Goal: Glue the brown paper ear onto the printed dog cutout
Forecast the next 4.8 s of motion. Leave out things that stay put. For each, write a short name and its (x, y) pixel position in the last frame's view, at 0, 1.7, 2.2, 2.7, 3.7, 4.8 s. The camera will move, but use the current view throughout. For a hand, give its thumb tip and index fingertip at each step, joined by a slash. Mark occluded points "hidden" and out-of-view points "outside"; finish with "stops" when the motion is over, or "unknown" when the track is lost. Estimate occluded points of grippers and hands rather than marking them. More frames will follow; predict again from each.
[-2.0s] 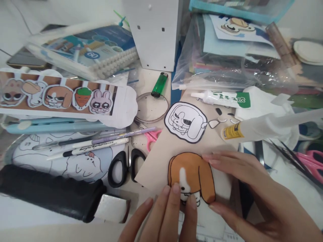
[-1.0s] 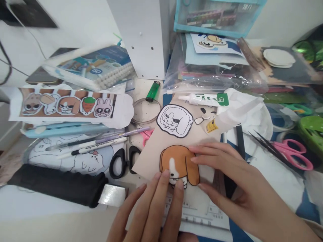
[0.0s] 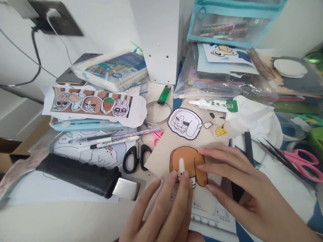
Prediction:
right hand: (211, 184)/(201, 173) (210, 179)/(202, 154) (208, 180)/(202, 154) (207, 186)/(200, 165) (204, 186)/(194, 170) (208, 184)/(199, 157)

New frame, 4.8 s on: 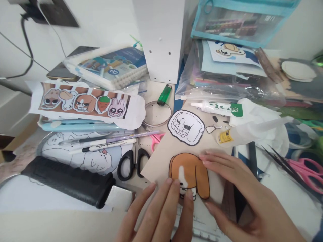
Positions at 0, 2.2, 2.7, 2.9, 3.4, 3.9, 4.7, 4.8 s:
right hand: (210, 195)/(202, 166) (202, 207)/(189, 179) (204, 209)/(191, 181) (204, 209)/(190, 179) (201, 213)/(188, 180) (200, 214)/(187, 182) (195, 217)/(189, 187) (195, 221)/(188, 186)

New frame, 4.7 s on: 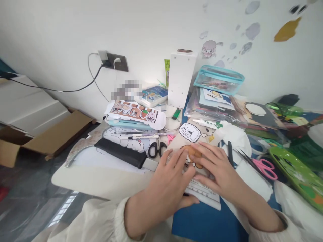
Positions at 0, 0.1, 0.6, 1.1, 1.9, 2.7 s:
brown and white dog cutout: (192, 155) (191, 156) (194, 162) (192, 162) (195, 170) (189, 159)
left hand: (197, 203)/(191, 172) (197, 206)/(193, 165) (203, 204)/(195, 162) (203, 205)/(196, 164) (200, 183)/(199, 165) (159, 175)/(158, 163)
right hand: (195, 176)/(191, 161) (194, 177)/(191, 160) (192, 180)/(191, 160) (228, 186)/(220, 170) (218, 191)/(218, 174) (189, 162)/(189, 146)

